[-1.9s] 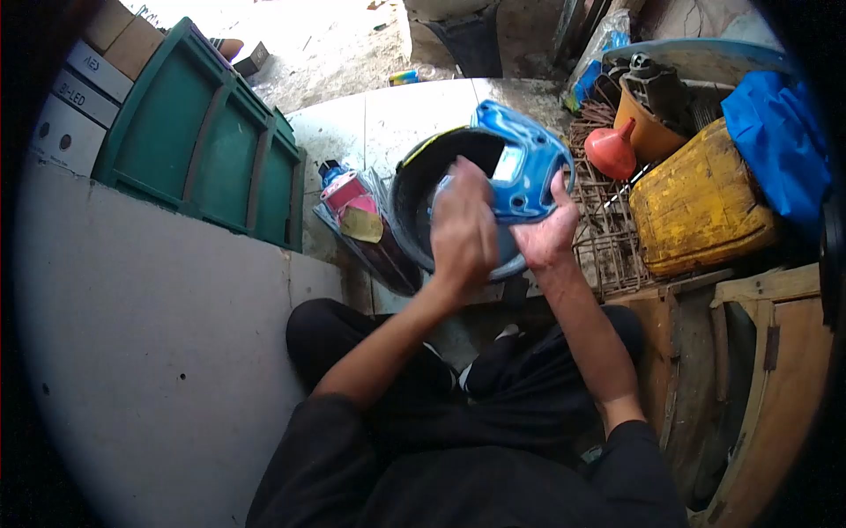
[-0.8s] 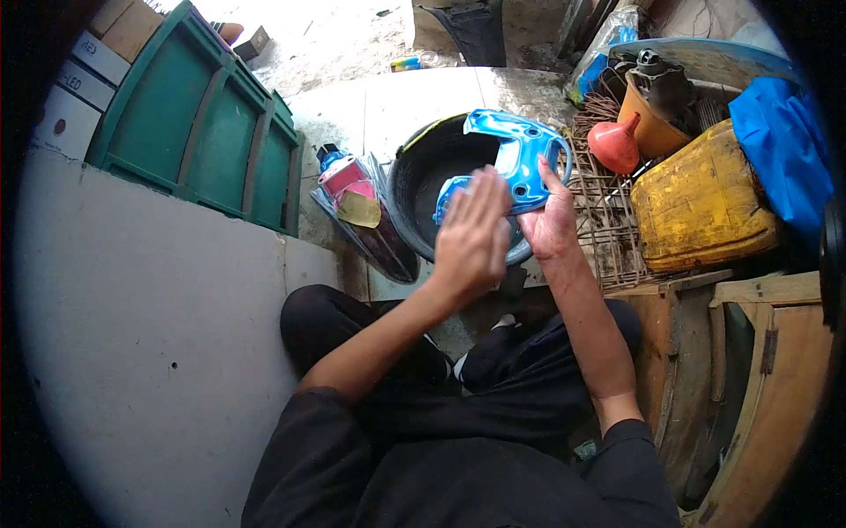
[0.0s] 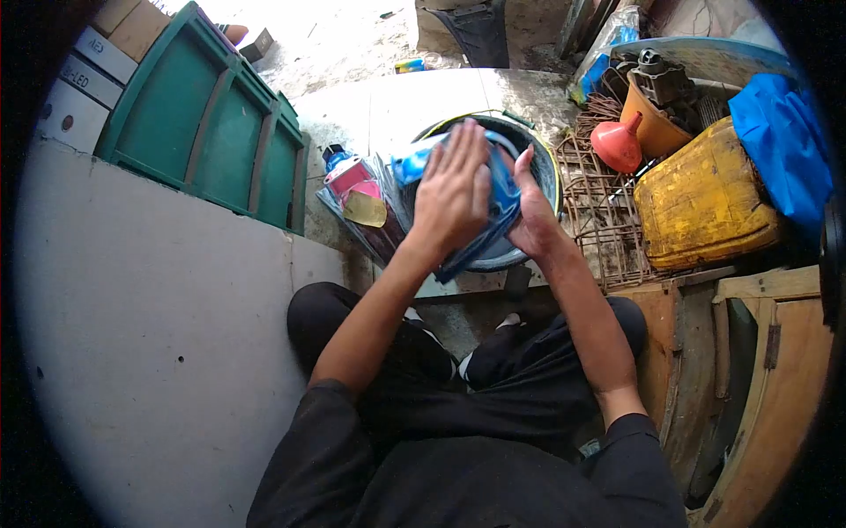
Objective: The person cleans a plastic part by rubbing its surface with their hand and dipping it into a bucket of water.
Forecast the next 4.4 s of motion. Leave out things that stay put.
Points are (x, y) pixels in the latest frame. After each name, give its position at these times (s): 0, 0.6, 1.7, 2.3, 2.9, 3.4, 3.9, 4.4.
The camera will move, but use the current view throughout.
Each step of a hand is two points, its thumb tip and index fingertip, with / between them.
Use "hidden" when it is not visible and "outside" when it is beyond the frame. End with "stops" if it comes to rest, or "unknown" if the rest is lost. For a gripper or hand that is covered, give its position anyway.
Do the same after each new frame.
blue plastic motorcycle part: (494, 185) (491, 195) (491, 166) (504, 180) (508, 213) (495, 199) stops
left hand: (484, 173)/(478, 129) (472, 160)/(455, 122) (482, 178)/(476, 136) (481, 181)/(478, 140) (506, 205)/(507, 176) (489, 183)/(479, 143) (472, 170)/(475, 150) (481, 171)/(472, 148)
right hand: (539, 148)/(488, 139) (534, 154)/(480, 158) (510, 160)/(497, 150) (537, 157)/(506, 157) (533, 152)/(498, 178) (507, 174)/(476, 180) (519, 159)/(472, 186) (514, 157)/(475, 187)

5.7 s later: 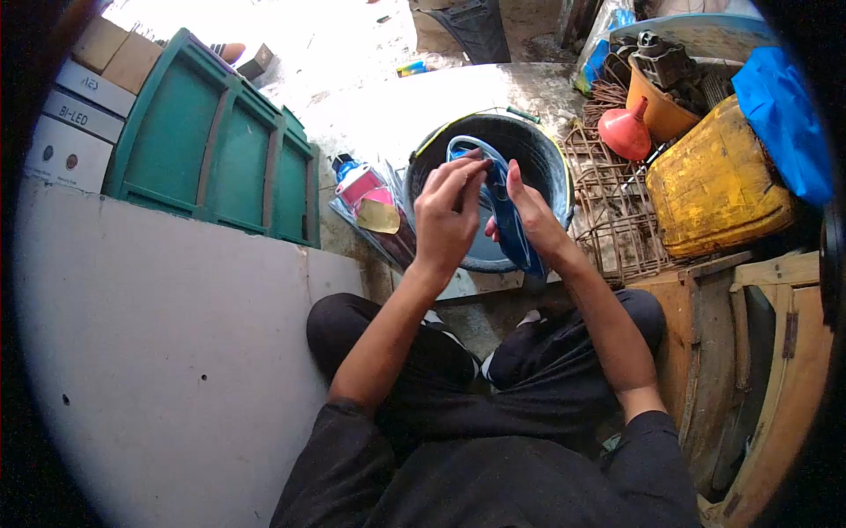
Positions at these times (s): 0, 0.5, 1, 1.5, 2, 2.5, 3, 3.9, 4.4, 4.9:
blue plastic motorcycle part: (500, 205) (500, 203) (492, 198) (501, 199) (516, 206) (509, 209) (503, 210) (523, 226) (523, 232) (506, 201)
small brown sandpaper piece: (473, 169) (468, 157) (449, 155) (466, 156) (476, 151) (476, 143) (471, 140) (509, 159) (499, 160) (476, 135)
left hand: (477, 175)/(483, 163) (469, 172)/(474, 159) (458, 163)/(461, 153) (476, 173)/(478, 155) (499, 192)/(503, 164) (497, 187)/(499, 154) (489, 179)/(489, 148) (508, 202)/(515, 183) (499, 195)/(507, 177) (479, 176)/(492, 161)
right hand: (515, 162)/(480, 194) (523, 160)/(484, 197) (521, 165)/(479, 197) (546, 153)/(479, 191) (547, 149)/(476, 201) (547, 151)/(477, 183) (540, 155)/(490, 187) (526, 154)/(483, 175) (519, 164)/(486, 195) (496, 240)/(480, 196)

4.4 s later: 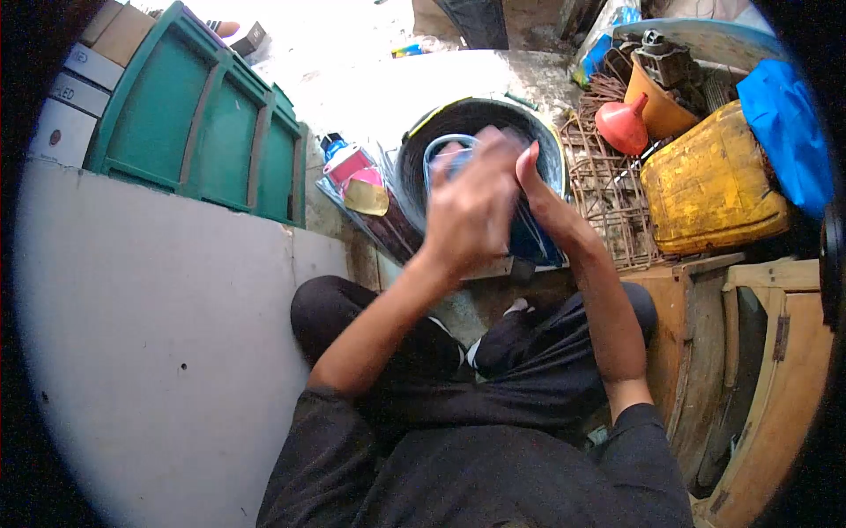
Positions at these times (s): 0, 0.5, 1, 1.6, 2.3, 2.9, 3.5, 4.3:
blue plastic motorcycle part: (522, 218) (506, 185) (506, 185) (497, 162) (478, 136) (483, 157) stops
small brown sandpaper piece: (502, 141) (479, 115) (486, 119) (475, 134) (497, 145) (425, 132) (416, 109) (422, 116)
left hand: (501, 178)/(509, 160) (480, 157)/(494, 142) (500, 177)/(502, 176) (483, 171)/(488, 143) (493, 173)/(489, 143) (457, 135)/(408, 111) (427, 123)/(417, 108) (474, 150)/(431, 115)
right hand: (524, 147)/(483, 178) (495, 224)/(478, 179) (505, 219)/(483, 169) (527, 140)/(472, 149) (541, 129)/(506, 127) (512, 146)/(488, 141) (499, 166)/(485, 166) (502, 162)/(485, 165)

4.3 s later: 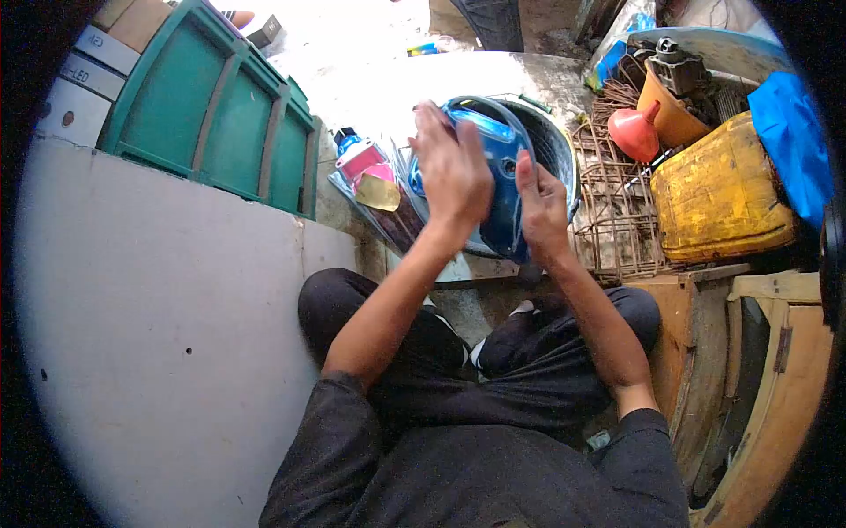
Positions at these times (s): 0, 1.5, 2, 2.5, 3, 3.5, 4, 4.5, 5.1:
blue plastic motorcycle part: (497, 158) (495, 143) (502, 160) (493, 192) (507, 184) (504, 142) (531, 142) stops
small brown sandpaper piece: (438, 114) (458, 158) (456, 137) (464, 149) (472, 160) (478, 169) (490, 153) (480, 163) (478, 140)
left hand: (488, 149)/(446, 113) (507, 178)/(466, 135) (446, 134)/(458, 136) (475, 179)/(468, 180) (478, 178)/(470, 173) (497, 169)/(482, 164) (509, 167)/(503, 152) (497, 185)/(495, 173) (478, 144)/(482, 141)
right hand: (515, 162)/(498, 165) (530, 154)/(503, 154) (521, 144)/(510, 159) (506, 176)/(517, 185) (503, 163)/(501, 171) (511, 153)/(507, 150) (547, 131)/(534, 133) (537, 134)/(537, 132) (549, 130)/(543, 130)

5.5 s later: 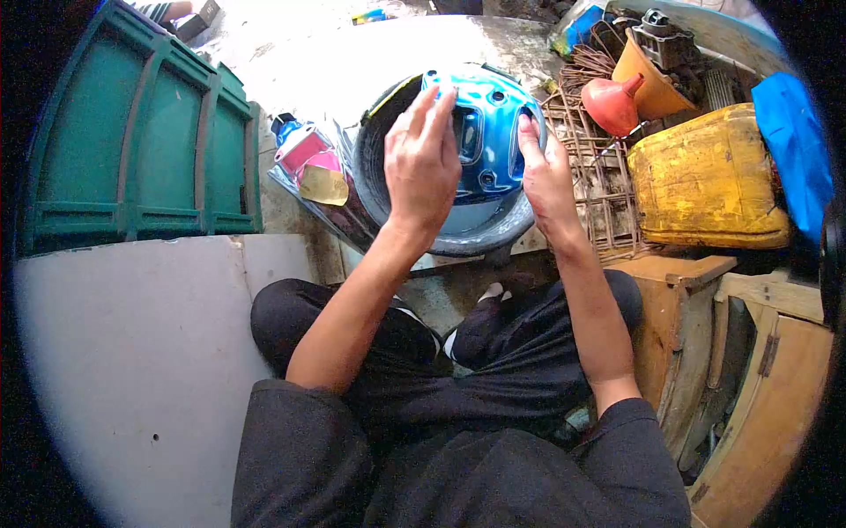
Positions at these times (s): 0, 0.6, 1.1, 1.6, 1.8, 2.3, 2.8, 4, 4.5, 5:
blue plastic motorcycle part: (486, 135) (467, 159) (480, 143) (487, 142) (465, 129) (461, 121) (431, 127) (450, 131) (427, 127) (511, 123)
small brown sandpaper piece: (423, 113) (402, 94) (447, 86) (449, 94) (418, 82) hidden hidden hidden hidden hidden
left hand: (445, 121)/(449, 88) (458, 121)/(450, 85) (465, 118)/(469, 85) (465, 117)/(480, 99) (435, 103)/(436, 81) (433, 102)/(423, 97) (389, 91)/(438, 105) (411, 107)/(443, 110) (413, 100)/(431, 90) (514, 198)/(508, 148)
right hand: (527, 117)/(505, 128) (504, 131)/(491, 133) (494, 141)/(490, 121) (504, 147)/(499, 122) (498, 149)/(493, 126) (475, 165)/(466, 133) (447, 187)/(434, 146) (447, 182)/(443, 142) (434, 192)/(430, 151) (529, 118)/(513, 109)

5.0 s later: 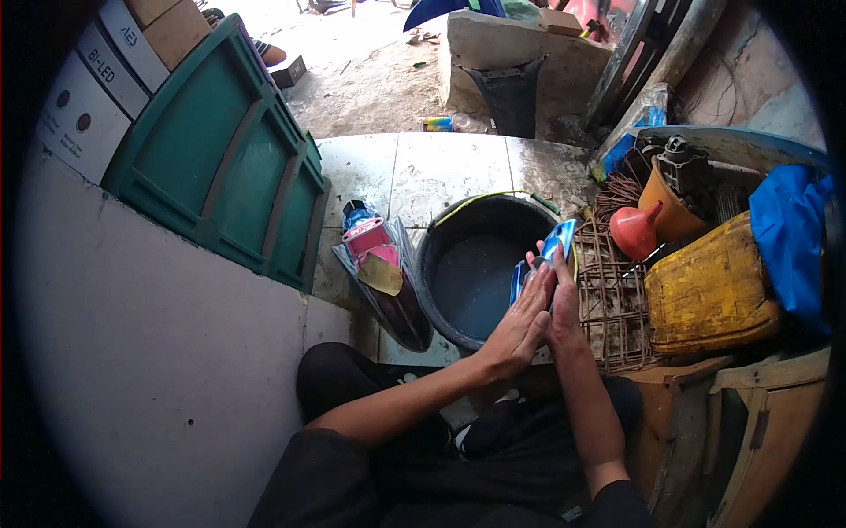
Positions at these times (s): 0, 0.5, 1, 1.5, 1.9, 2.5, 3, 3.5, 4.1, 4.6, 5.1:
blue plastic motorcycle part: (549, 251) (566, 273) (561, 270) (554, 280) (566, 280) (566, 279) (568, 276) (571, 279) (556, 277) (566, 278) (565, 285)
left hand: (543, 310)/(544, 271) (546, 311)/(536, 273) (528, 288)/(524, 272) (523, 289)/(517, 267) (542, 305)/(537, 272) (539, 299)/(539, 279) (547, 305)/(540, 275) (548, 315)/(537, 282) (544, 299)/(529, 271) (549, 317)/(534, 280) (546, 310)/(535, 277)
right hand: (562, 248)/(551, 238) (595, 248)/(580, 230) (589, 246)/(583, 224) (591, 248)/(572, 234) (592, 251)/(573, 241) (587, 250)/(574, 239) (591, 252)/(575, 237) (603, 249)/(589, 235) (579, 251)/(562, 237) (601, 251)/(587, 233) (605, 255)/(589, 241)

